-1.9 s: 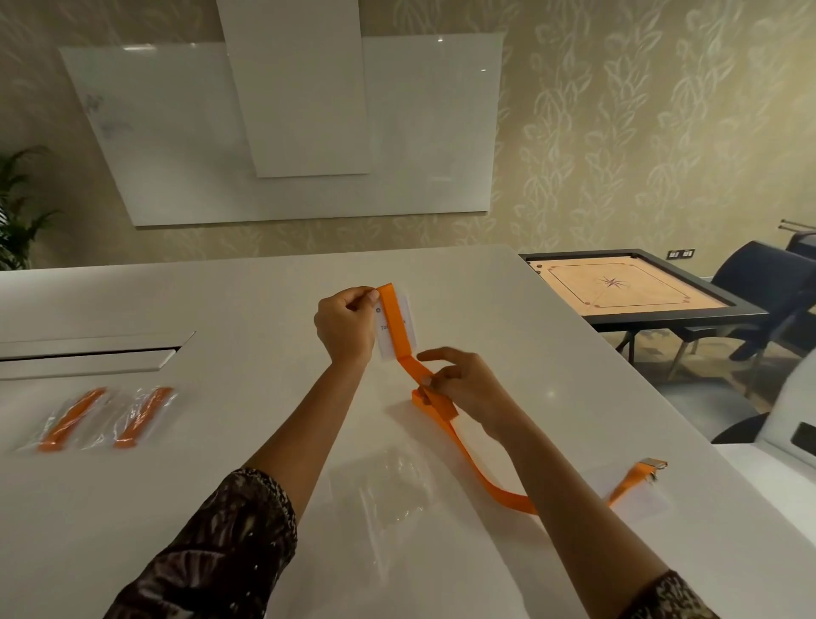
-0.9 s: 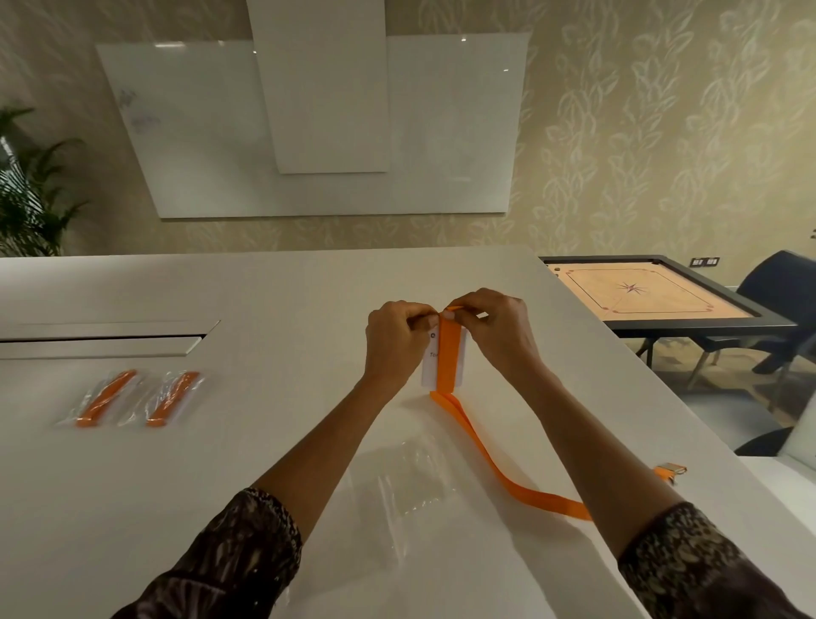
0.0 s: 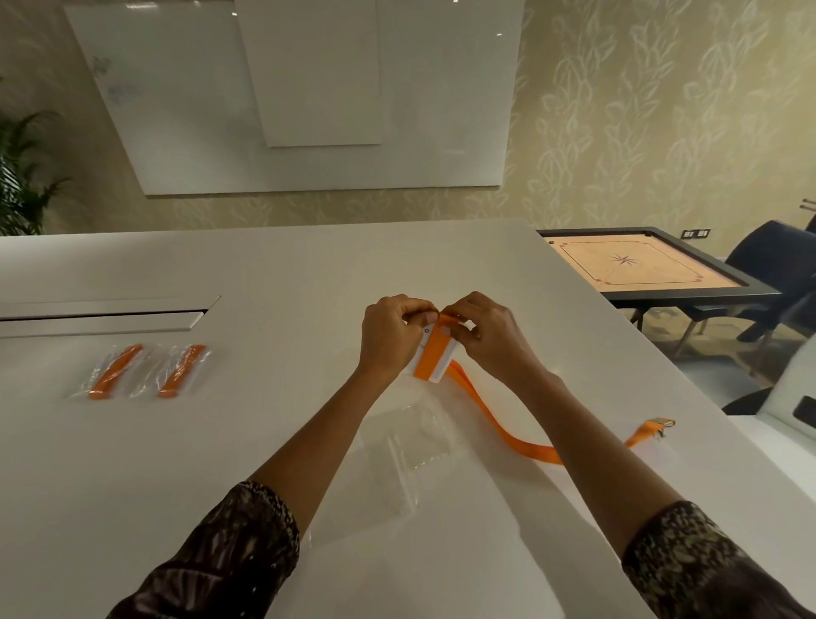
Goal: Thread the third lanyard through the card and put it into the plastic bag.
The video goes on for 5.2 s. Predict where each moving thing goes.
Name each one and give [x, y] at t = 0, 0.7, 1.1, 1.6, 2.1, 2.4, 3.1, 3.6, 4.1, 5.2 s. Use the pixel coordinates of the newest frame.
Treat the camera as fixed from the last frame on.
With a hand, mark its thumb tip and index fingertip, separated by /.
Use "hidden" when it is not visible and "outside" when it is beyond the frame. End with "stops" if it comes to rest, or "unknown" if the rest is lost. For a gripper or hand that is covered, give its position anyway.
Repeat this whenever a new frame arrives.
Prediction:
name card with orange lanyard: [435, 350] [448, 364] [435, 364] [444, 363] [442, 355] [429, 356] [422, 358] [422, 353] [414, 357] [368, 380]
clear plastic zip bag: [416, 439] [419, 447] [403, 418] [394, 407] [367, 372] [367, 372] [364, 365] [411, 341] [415, 353] [365, 375]
left hand: [431, 309]/[430, 308] [439, 407]/[424, 401] [410, 404]/[412, 383] [422, 388]/[403, 382] [379, 368]/[382, 366] [387, 371]/[383, 359] [394, 355]/[390, 353] [432, 359]/[429, 360] [455, 352]/[449, 349] [365, 330]/[363, 331]
right hand: [452, 322]/[446, 314] [478, 358]/[476, 358] [461, 364]/[462, 365] [473, 365]/[473, 365] [472, 360]/[473, 361] [452, 362]/[456, 366] [445, 365]/[448, 369] [447, 366]/[444, 367] [450, 364]/[455, 362] [387, 338]/[380, 338]

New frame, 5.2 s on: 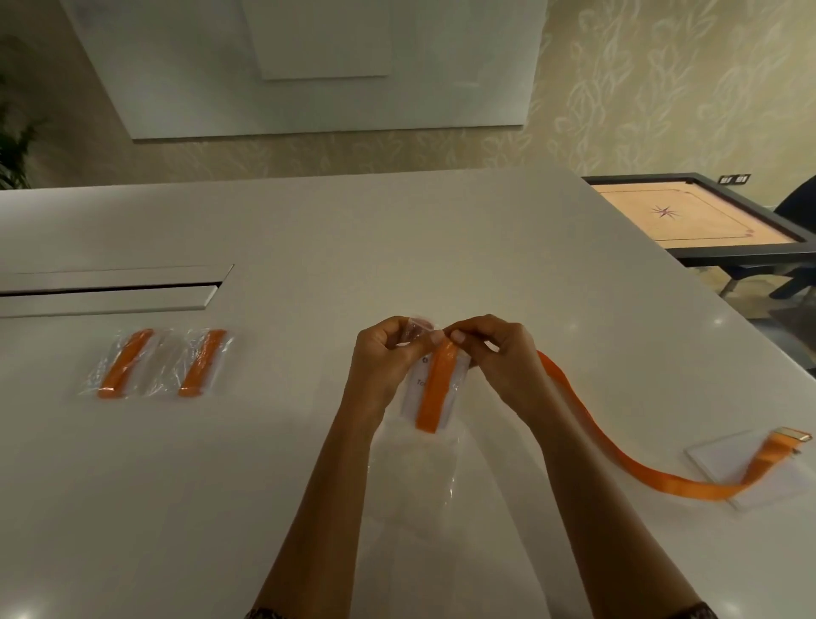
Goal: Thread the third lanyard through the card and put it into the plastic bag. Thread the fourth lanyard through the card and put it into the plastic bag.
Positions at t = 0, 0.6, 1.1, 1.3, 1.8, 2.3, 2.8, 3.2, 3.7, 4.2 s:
name card with orange lanyard: [436, 387] [433, 360] [430, 363] [437, 367] [370, 373] [329, 387] [207, 424] [77, 463] [55, 462] [55, 458]
clear plastic zip bag: [435, 383] [431, 359] [429, 362] [437, 365] [370, 370] [328, 386] [210, 422] [82, 461] [58, 461] [56, 457]
left hand: [432, 325]/[428, 325] [422, 311]/[420, 302] [421, 310]/[420, 306] [404, 314]/[401, 310] [327, 318]/[308, 312] [271, 343]/[249, 331] [143, 374]/[114, 367] [38, 405]/[3, 400] [45, 405]/[24, 403] [48, 391]/[30, 377]
right hand: [457, 332]/[446, 333] [452, 313]/[447, 313] [450, 316]/[455, 318] [453, 312]/[463, 317] [404, 316]/[399, 325] [359, 323]/[352, 338] [244, 357]/[235, 380] [133, 404]/[134, 412] [113, 410]/[122, 419] [124, 399]/[127, 396]

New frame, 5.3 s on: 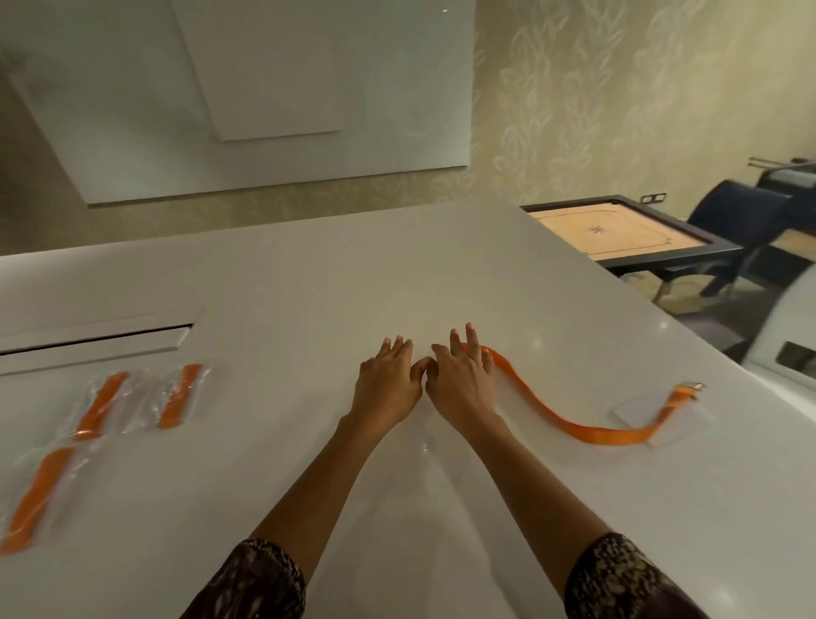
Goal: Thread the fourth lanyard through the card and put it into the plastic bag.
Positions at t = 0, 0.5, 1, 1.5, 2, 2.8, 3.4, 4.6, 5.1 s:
name card with orange lanyard: [660, 415] [660, 415] [660, 415] [681, 423] [678, 397] [588, 300] [487, 290] [498, 312] [505, 259]
left hand: [426, 357]/[408, 337] [568, 374]/[558, 341] [667, 400]/[645, 379] [667, 407]/[646, 393] [671, 393]/[646, 380] [562, 309]/[560, 305] [472, 298]/[470, 298] [478, 269]/[476, 269] [476, 221]/[472, 223]
right hand: [432, 360]/[435, 345] [578, 363]/[581, 356] [677, 392]/[682, 374] [688, 407]/[720, 392] [700, 386]/[708, 361] [619, 311]/[625, 281] [547, 314]/[539, 300] [518, 295]/[495, 286] [506, 281]/[490, 271]

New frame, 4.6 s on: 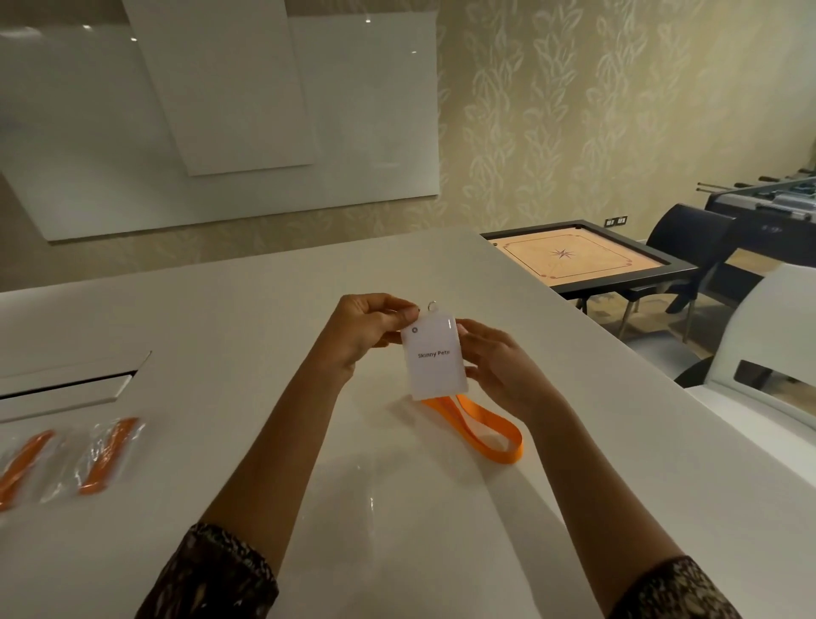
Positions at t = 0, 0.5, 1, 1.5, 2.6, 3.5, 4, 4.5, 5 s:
name card with orange lanyard: [435, 356] [435, 302] [392, 281] [365, 318] [419, 387] [411, 316] [402, 330] [373, 322] [368, 366]
left hand: [417, 310]/[416, 309] [408, 264]/[405, 266] [356, 252]/[355, 254] [342, 286]/[337, 297] [402, 346]/[407, 340] [380, 280]/[381, 279] [373, 290]/[374, 290] [340, 283]/[338, 289] [353, 321]/[355, 324]
right hand: [461, 334]/[438, 326] [445, 322]/[429, 312] [421, 341]/[409, 346] [424, 369]/[415, 376] [422, 337]/[414, 345] [404, 355]/[394, 331] [430, 356]/[412, 349] [408, 389]/[395, 398] [389, 372]/[366, 348]

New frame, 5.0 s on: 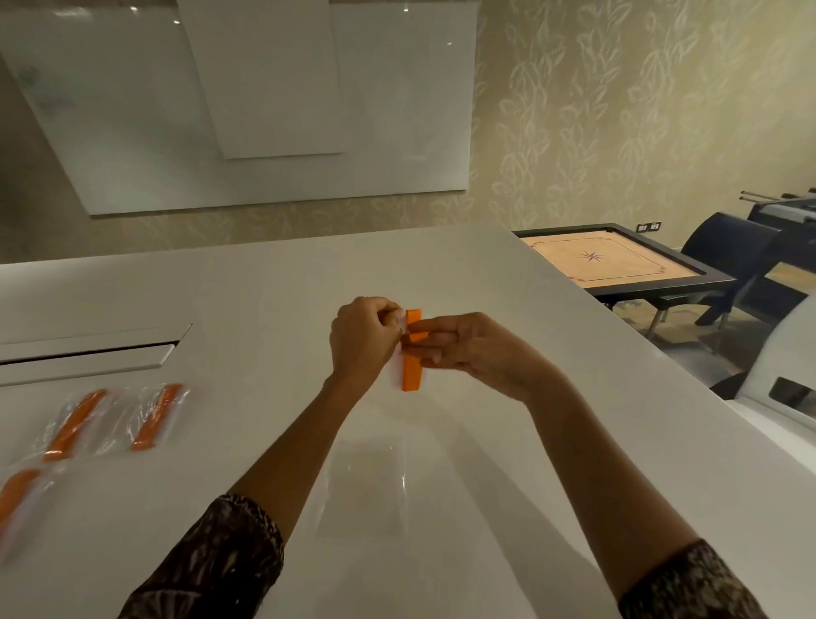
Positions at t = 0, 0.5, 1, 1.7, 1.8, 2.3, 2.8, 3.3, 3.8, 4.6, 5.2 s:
name card with orange lanyard: [409, 351] [420, 367] [401, 379] [425, 375] [428, 374] [441, 387] [437, 388] [417, 388] [419, 381] [416, 384] [401, 419]
clear plastic zip bag: [363, 486] [363, 486] [363, 486] [363, 486] [364, 485] [358, 445] [357, 434] [361, 427] [361, 394] [405, 378] [399, 416]
left hand: [396, 307]/[396, 310] [406, 320]/[405, 320] [393, 329]/[395, 330] [402, 441]/[363, 432] [403, 457]/[368, 435] [387, 424]/[379, 409] [377, 424]/[373, 433] [375, 418]/[375, 421] [389, 387]/[387, 392] [440, 376]/[435, 379] [413, 360]/[411, 364]
right hand: [431, 358]/[409, 333] [426, 316]/[418, 318] [418, 333]/[412, 334] [455, 357]/[451, 355] [458, 360]/[453, 360] [473, 379]/[470, 381] [467, 380]/[467, 382] [448, 382]/[447, 387] [449, 381]/[450, 383] [449, 379]/[460, 376] [435, 392]/[425, 379]

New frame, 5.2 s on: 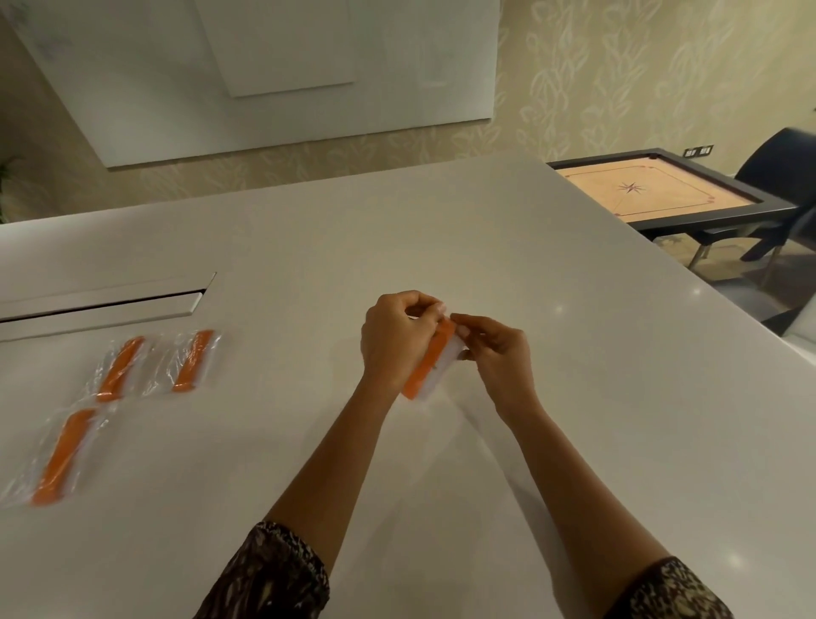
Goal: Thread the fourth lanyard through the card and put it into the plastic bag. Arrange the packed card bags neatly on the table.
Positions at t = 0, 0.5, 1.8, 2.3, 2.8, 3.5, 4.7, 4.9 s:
name card with orange lanyard: [430, 360] [414, 359] [383, 349] [353, 359] [243, 390] [130, 445] [146, 442] [146, 442]
clear plastic zip bag: [428, 357] [414, 357] [384, 348] [356, 359] [251, 386] [139, 443] [152, 442] [152, 442]
left hand: [441, 300]/[439, 305] [409, 308]/[410, 311] [390, 293]/[389, 294] [351, 309]/[350, 306] [223, 339]/[221, 336] [102, 398]/[88, 383] [58, 392]/[56, 378] [52, 389]/[49, 372]
right hand: [464, 333]/[454, 320] [440, 315]/[431, 317] [400, 300]/[398, 298] [374, 313]/[382, 316] [271, 331]/[287, 340] [177, 384]/[190, 397] [167, 357]/[160, 353] [146, 352]/[140, 346]

